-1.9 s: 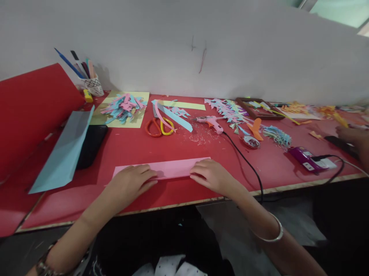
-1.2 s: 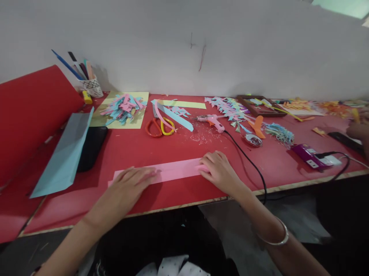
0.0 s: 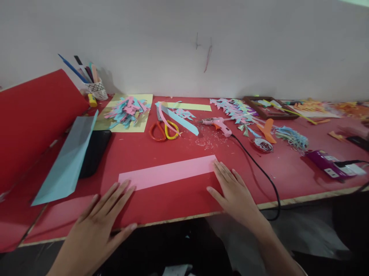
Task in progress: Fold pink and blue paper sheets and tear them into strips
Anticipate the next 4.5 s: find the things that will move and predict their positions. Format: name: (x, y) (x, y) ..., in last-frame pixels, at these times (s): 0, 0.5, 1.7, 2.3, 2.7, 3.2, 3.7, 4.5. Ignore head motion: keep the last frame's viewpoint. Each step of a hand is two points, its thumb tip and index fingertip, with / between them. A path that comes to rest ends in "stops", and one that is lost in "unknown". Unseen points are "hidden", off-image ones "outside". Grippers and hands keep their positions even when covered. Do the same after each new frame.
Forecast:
pink paper sheet: (169, 172) (170, 173) (180, 170) (178, 177) (188, 176) (186, 173) (186, 177) (187, 172)
left hand: (134, 224)/(134, 187) (130, 201)/(132, 179) (156, 188)/(156, 190) (146, 201)/(159, 197) (157, 198)/(162, 198) (158, 193)/(155, 198) (159, 195)/(154, 199) (156, 193)/(153, 197)
right hand: (209, 187)/(210, 164) (207, 182)/(202, 166) (188, 183)/(184, 181) (199, 189)/(190, 187) (174, 199)/(174, 199) (173, 192)/(174, 194) (204, 185)/(203, 189) (171, 190)/(174, 194)

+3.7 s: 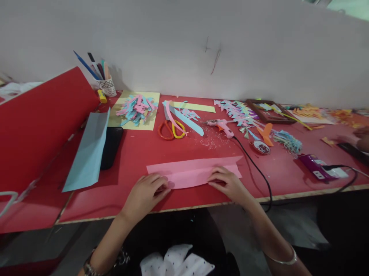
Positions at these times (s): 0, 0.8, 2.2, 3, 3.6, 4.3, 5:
pink paper sheet: (193, 172) (193, 168) (192, 166) (191, 167) (190, 165) stops
left hand: (169, 187)/(164, 190) (167, 185)/(163, 188) (162, 183)/(156, 189) (162, 187)/(162, 189) (160, 186)/(154, 195) (159, 185)/(154, 193) (155, 185)/(160, 185)
right hand: (209, 180)/(207, 184) (180, 184)/(182, 187) (182, 181)/(187, 185) (176, 185)/(178, 187) (173, 184)/(179, 186) stops

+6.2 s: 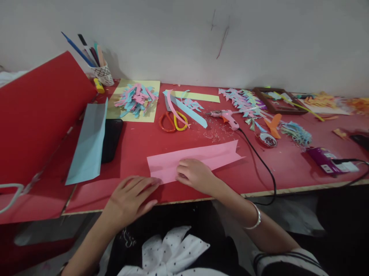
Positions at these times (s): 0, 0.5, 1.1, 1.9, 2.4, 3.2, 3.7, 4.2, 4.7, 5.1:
pink paper sheet: (193, 158) (193, 160) (186, 162) stops
left hand: (156, 196)/(160, 184) (180, 202)/(176, 181) (172, 199)/(169, 178) (171, 196)/(170, 178) (179, 175)/(180, 173) (178, 174)/(176, 177) (195, 172)/(192, 174) (195, 173)/(191, 175) (191, 173)/(188, 176) (191, 173)/(188, 176)
right hand: (175, 176)/(181, 178) (189, 176)/(192, 177) (181, 175)/(186, 177) (183, 173)/(189, 176) (184, 175)/(189, 175) (211, 171)/(217, 176) (214, 170)/(221, 175) (217, 166)/(224, 173) (216, 166)/(223, 173) (224, 165)/(229, 173)

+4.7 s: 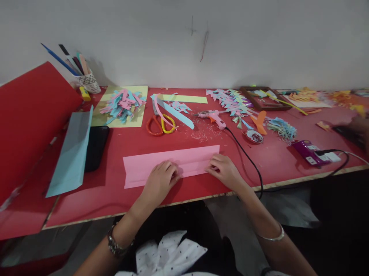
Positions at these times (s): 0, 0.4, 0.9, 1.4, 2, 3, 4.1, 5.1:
left hand: (179, 175)/(176, 178) (180, 175)/(176, 178) (179, 175)/(175, 178) (179, 174)/(174, 179) (171, 175)/(166, 180) (131, 182)/(131, 182) (175, 177)/(173, 179) (154, 180)/(156, 180)
right hand: (204, 166)/(211, 172) (211, 165)/(217, 172) (212, 164)/(218, 171) (213, 165)/(219, 171) (215, 165)/(220, 170) (216, 166)/(218, 169) (195, 170)/(198, 172) (226, 163)/(222, 164)

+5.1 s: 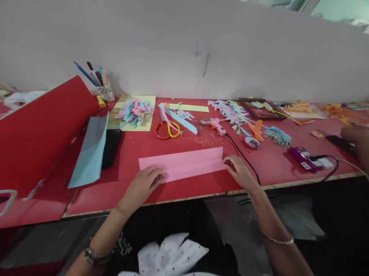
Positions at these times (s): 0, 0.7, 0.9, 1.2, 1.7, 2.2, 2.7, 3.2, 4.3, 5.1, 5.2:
pink paper sheet: (182, 165) (181, 163) (179, 162) (176, 161) (167, 164) (158, 155) (141, 156) (163, 157) (178, 166) stops
left hand: (161, 178)/(163, 178) (165, 182)/(170, 175) (174, 174)/(174, 172) (173, 167)/(171, 173) (161, 163)/(157, 169) (156, 155)/(153, 161) (172, 148)/(167, 156) (146, 151)/(141, 160) (172, 178)/(173, 179) (167, 175)/(164, 181) (167, 175)/(164, 180)
right hand: (226, 165)/(223, 166) (185, 174)/(183, 176) (183, 169)/(182, 172) (177, 166)/(177, 168) (198, 157)/(196, 161) (202, 148)/(198, 148) (174, 154)/(178, 157) (195, 150)/(199, 157) (183, 176)/(183, 180) (176, 177)/(176, 179) (183, 174)/(183, 178)

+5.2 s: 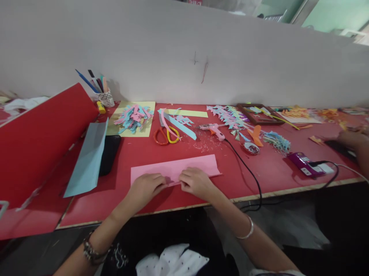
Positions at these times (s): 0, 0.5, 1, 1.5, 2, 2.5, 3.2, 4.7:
pink paper sheet: (175, 170) (174, 172) (175, 172) (176, 170) (170, 168) (170, 170) (169, 169) (165, 173)
left hand: (166, 183)/(163, 188) (166, 181)/(163, 187) (151, 184)/(145, 190) (149, 182)/(151, 182) (163, 179)/(165, 179) (151, 180)/(149, 184) (176, 195)/(180, 178) (174, 183)/(170, 185)
right hand: (182, 181)/(181, 185) (209, 175)/(209, 180) (217, 172)/(218, 176) (193, 181)/(189, 175) (174, 179)/(174, 180) (200, 175)/(203, 178) (203, 172)/(207, 175) (198, 176)/(202, 180)

